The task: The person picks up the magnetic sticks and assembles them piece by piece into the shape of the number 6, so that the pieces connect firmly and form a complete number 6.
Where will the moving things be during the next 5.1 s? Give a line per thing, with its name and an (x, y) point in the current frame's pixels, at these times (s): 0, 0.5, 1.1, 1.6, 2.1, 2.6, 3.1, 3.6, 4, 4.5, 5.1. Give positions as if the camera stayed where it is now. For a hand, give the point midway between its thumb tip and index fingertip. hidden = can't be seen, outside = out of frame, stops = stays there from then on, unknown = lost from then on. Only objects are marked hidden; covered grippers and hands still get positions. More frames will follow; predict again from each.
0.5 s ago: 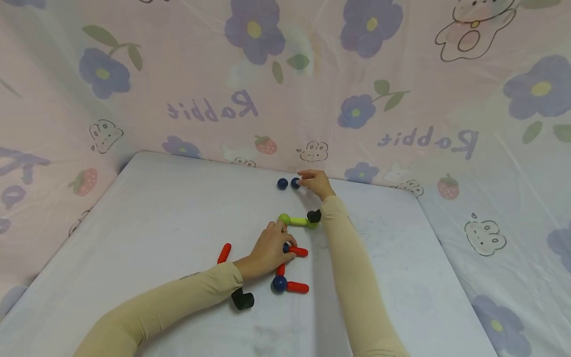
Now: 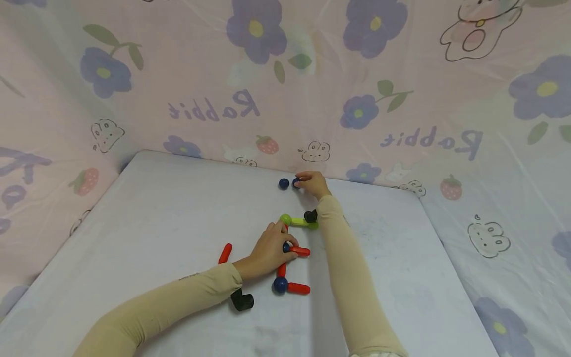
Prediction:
dark blue magnetic ball: (297, 182) (298, 183) (301, 178) (307, 185) (311, 218) (318, 239) (320, 250) (318, 252) stops
right hand: (298, 180) (300, 180) (303, 175) (309, 183) (313, 216) (320, 239) (323, 249) (321, 252) (319, 252) (319, 253) (314, 237)

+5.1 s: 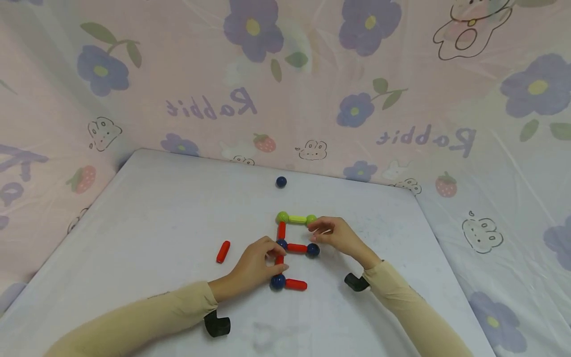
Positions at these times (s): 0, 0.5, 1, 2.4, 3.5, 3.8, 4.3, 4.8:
red magnetic stick: (223, 252) (223, 252) (223, 252) (221, 252) (232, 241) (251, 236) (286, 229) (304, 226)
left hand: (289, 264) (282, 282) (281, 283) (281, 283) (281, 283) (282, 283) (282, 282) (286, 263)
right hand: (312, 234) (280, 221) (238, 228) (221, 257) (231, 245) (251, 239) (287, 232) (306, 229)

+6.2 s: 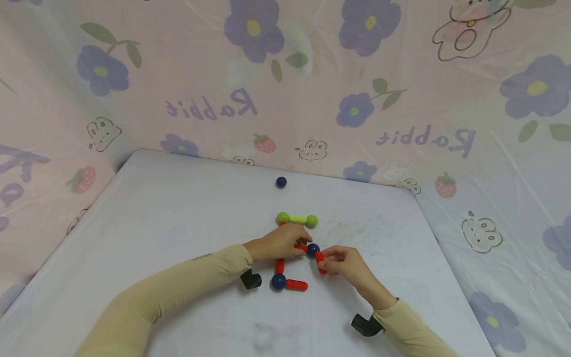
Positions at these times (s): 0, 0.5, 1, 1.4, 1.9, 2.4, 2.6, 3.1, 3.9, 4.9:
left hand: (311, 251) (310, 251) (310, 251) (310, 251) (310, 252) (299, 278) (298, 282) (295, 287) stops
right hand: (322, 262) (317, 271) (315, 269) (315, 268) (315, 268) (315, 269) (315, 269) (317, 269) (323, 220) (288, 174)

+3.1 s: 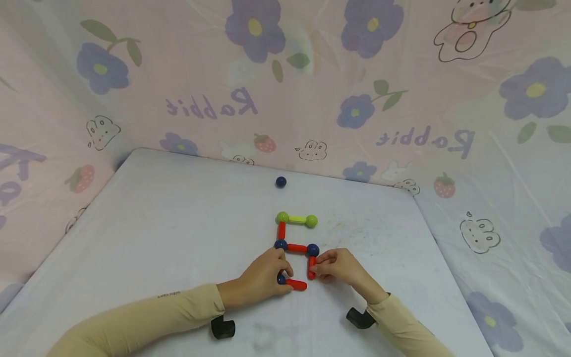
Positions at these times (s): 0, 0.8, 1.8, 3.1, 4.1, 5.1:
dark blue magnetic ball: (281, 182) (281, 182) (281, 182) (281, 181) (283, 171) (306, 230)
right hand: (317, 269) (323, 220) (288, 174) (283, 179) (285, 169) (309, 230)

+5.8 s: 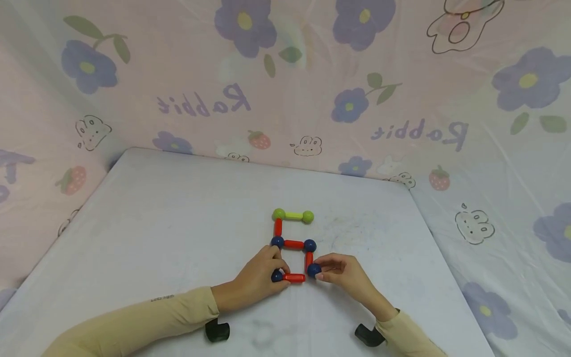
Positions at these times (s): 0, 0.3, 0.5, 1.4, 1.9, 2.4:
left hand: (292, 283) (292, 282) (292, 282) (310, 260) (315, 261) (315, 260)

